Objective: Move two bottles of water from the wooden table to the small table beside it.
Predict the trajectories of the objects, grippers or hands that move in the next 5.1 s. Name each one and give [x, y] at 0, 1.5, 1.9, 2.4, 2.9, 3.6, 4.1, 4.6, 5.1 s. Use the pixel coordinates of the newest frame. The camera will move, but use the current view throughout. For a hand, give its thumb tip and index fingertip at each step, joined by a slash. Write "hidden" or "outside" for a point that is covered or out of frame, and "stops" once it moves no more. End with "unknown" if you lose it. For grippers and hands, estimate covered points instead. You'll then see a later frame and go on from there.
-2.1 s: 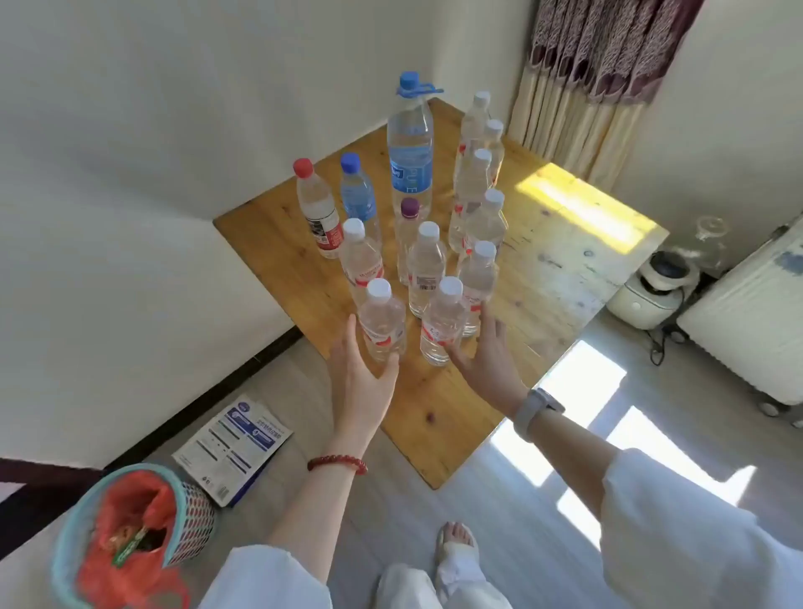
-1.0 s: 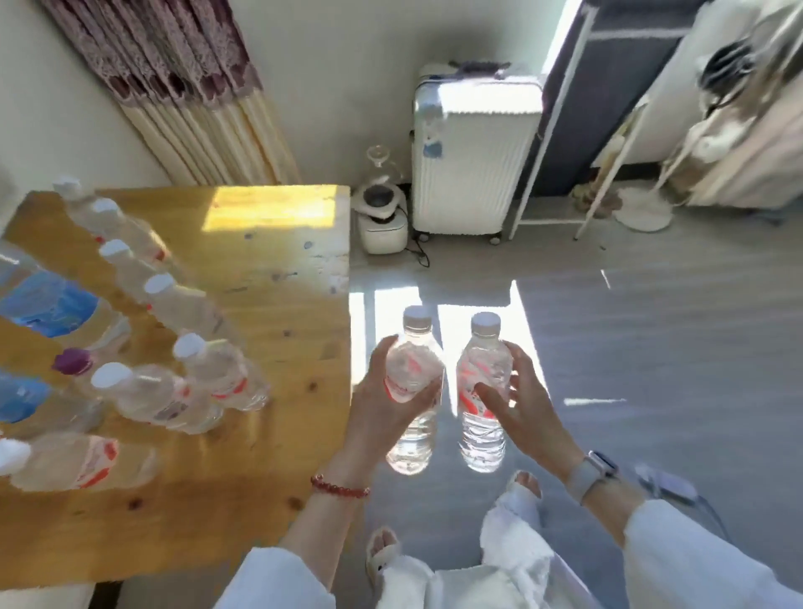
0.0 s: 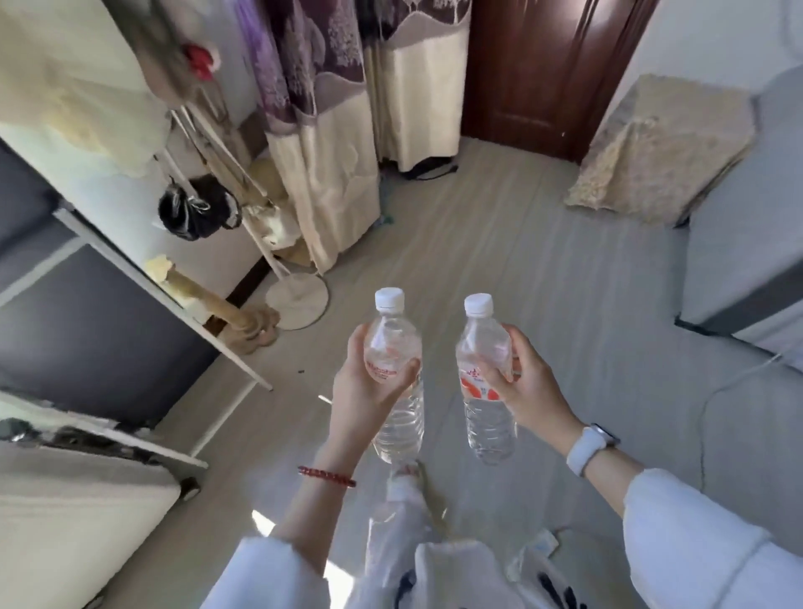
white-capped water bottle with red label: [395, 375] [678, 9] [686, 23] [681, 38] [682, 34] [681, 28] [682, 26] [687, 15] hidden
white-capped water bottle with red label: [486, 378] [719, 14] [723, 28] [702, 38] [703, 35] [699, 27] [700, 26] [704, 15] hidden
left hand: [419, 354]/[376, 314] [687, 14]/[674, 5] [690, 34]/[675, 26] [676, 53]/[673, 39] [676, 49]/[676, 37] [672, 44]/[675, 30] [674, 41]/[674, 27] [666, 32]/[656, 30] [571, 39]/[556, 41]
right hand: [475, 351]/[489, 326] [711, 17]/[733, 11] [709, 37]/[726, 33] [688, 49]/[704, 45] [691, 48]/[702, 40] [684, 41]/[701, 32] [684, 41]/[701, 35] [693, 29]/[687, 32] [594, 32]/[586, 38]

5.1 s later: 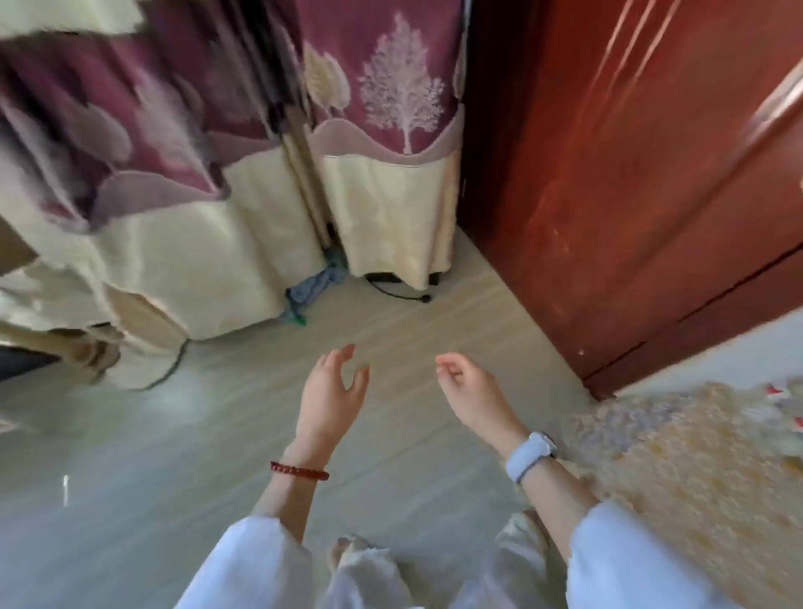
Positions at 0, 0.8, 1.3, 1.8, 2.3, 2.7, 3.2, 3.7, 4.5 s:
left hand: [371, 365]/[358, 342] outside outside unknown
right hand: [444, 371]/[438, 363] outside outside unknown

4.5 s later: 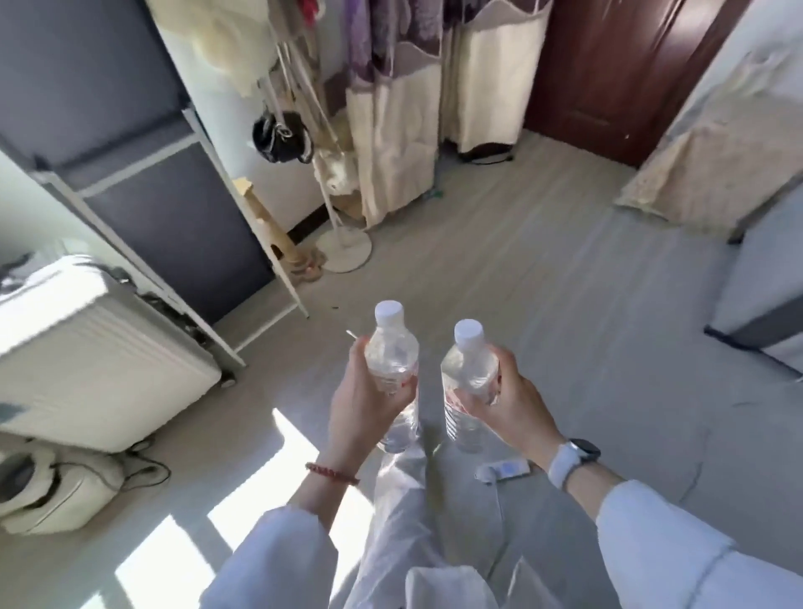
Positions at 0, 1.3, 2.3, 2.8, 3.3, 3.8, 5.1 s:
white-capped water bottle with red label: [394, 374] [706, 54] [789, 59] [795, 63] outside outside outside
white-capped water bottle with red label: [468, 384] [758, 62] outside outside outside outside outside
left hand: [416, 380]/[372, 339] [720, 52]/[704, 38] [793, 66]/[786, 52] [798, 68]/[794, 56] outside outside outside
right hand: [452, 394]/[479, 348] [750, 53]/[774, 54] outside outside outside outside outside

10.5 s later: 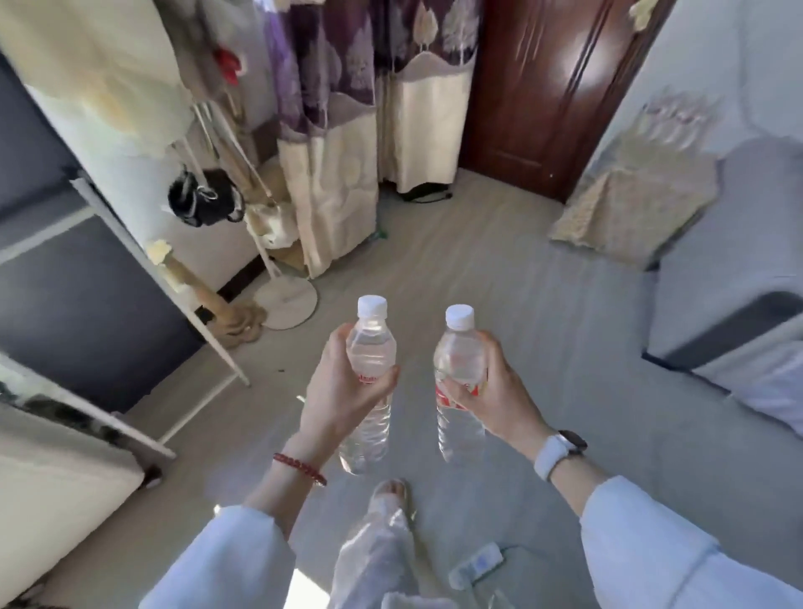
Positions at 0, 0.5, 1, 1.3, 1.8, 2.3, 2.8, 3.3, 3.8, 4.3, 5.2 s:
white-capped water bottle with red label: [368, 384] [512, 209] [597, 130] [610, 101] [640, 93] [650, 107] [648, 110] [649, 108] [649, 108] [650, 105] hidden
white-capped water bottle with red label: [459, 383] [580, 220] [656, 133] [660, 97] [676, 93] [675, 101] [667, 110] [667, 108] [668, 105] [667, 107] hidden
left hand: [395, 372]/[359, 331] [534, 201]/[520, 177] [617, 120]/[601, 106] [627, 91]/[612, 81] [652, 88]/[640, 78] [657, 111]/[650, 100] [648, 115]/[649, 103] [648, 113]/[650, 102] [647, 114]/[648, 101] [639, 106]/[630, 102] [509, 120]/[493, 122]
right hand: [439, 384]/[461, 337] [571, 211]/[596, 194] [648, 128]/[672, 115] [651, 99]/[674, 80] [667, 92]/[684, 89] [666, 111]/[677, 94] [661, 115]/[670, 108] [661, 113]/[670, 109] [660, 112]/[673, 105] [659, 113]/[671, 116] [511, 109]/[502, 117]

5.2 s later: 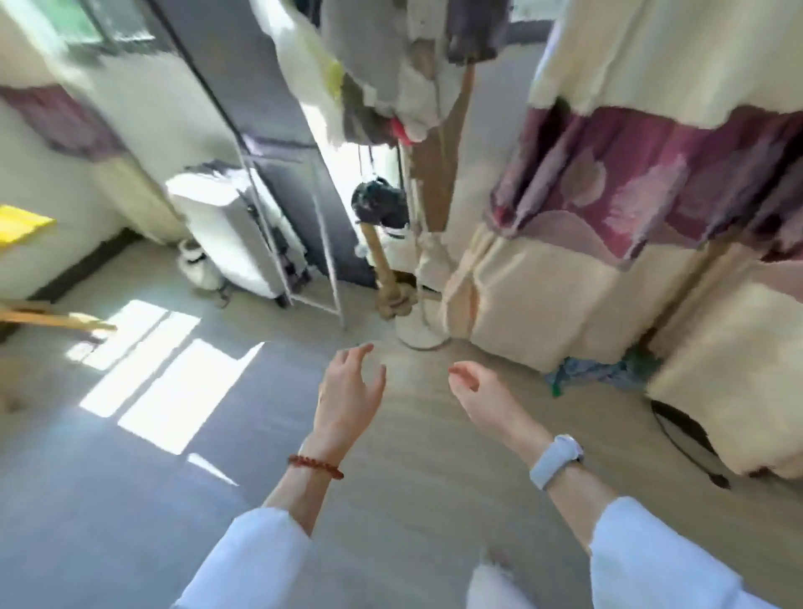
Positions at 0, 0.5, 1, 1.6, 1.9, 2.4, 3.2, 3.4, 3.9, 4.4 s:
small purple-capped clear bottle: hidden hidden outside outside outside outside outside outside [3, 257] [162, 296]
white-capped water bottle with red label: hidden hidden outside outside outside outside outside outside outside [123, 361]
left hand: [390, 368]/[379, 346] [81, 317]/[72, 313] outside outside outside outside outside outside outside/[14, 233] [148, 292]/[176, 275]
right hand: [458, 380]/[452, 375] [143, 300]/[143, 306] outside outside outside outside outside outside outside/[9, 274] [118, 347]/[124, 357]

